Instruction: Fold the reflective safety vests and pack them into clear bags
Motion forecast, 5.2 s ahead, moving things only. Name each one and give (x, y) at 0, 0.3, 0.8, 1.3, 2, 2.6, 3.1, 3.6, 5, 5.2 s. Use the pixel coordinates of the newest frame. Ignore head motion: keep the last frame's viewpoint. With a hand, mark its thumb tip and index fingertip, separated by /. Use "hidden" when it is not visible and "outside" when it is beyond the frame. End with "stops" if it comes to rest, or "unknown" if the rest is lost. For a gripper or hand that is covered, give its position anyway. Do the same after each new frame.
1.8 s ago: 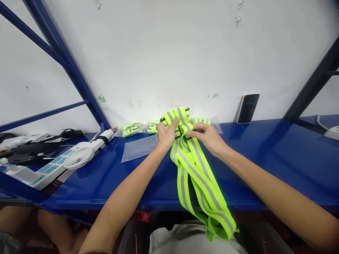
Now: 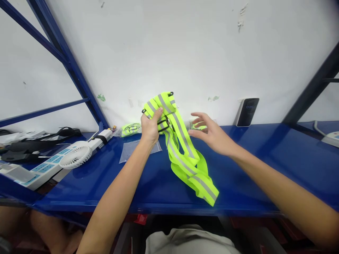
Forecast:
neon yellow reflective safety vest: (181, 147) (183, 149) (188, 159) (191, 157) (186, 150) (190, 147) (189, 144) (188, 143) (187, 136) (185, 135)
left hand: (164, 108)/(161, 104) (174, 114)/(173, 111) (180, 126)/(182, 121) (183, 127)/(179, 117) (183, 134)/(181, 127) (182, 137)/(180, 123) (189, 137)/(184, 128) (196, 140)/(174, 120) (190, 138)/(190, 141) (184, 133)/(188, 135)
right hand: (188, 131)/(190, 115) (182, 128)/(179, 122) (188, 122)/(182, 126) (191, 126)/(191, 118) (192, 129)/(187, 128) (195, 127)/(197, 124) (198, 125)/(200, 123) (195, 130)/(200, 119) (192, 134)/(193, 122) (195, 136)/(191, 126)

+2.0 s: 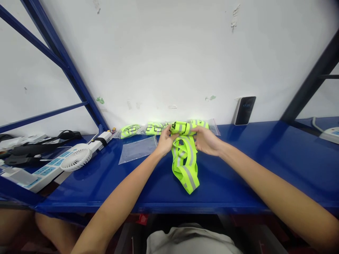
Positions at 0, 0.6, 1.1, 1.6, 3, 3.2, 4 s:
neon yellow reflective safety vest: (184, 150) (188, 147) (187, 144) (185, 143) (185, 136) (182, 135) (188, 133)
left hand: (181, 134)/(178, 128) (180, 137)/(178, 123) (187, 137)/(181, 129) (193, 140)/(172, 121) (188, 138)/(187, 141) (181, 134)/(185, 135) (190, 139)/(185, 130)
right hand: (189, 129)/(184, 128) (193, 127)/(194, 124) (195, 125)/(197, 123) (192, 130)/(197, 119) (189, 134)/(190, 122) (193, 136)/(188, 126) (189, 135)/(190, 126)

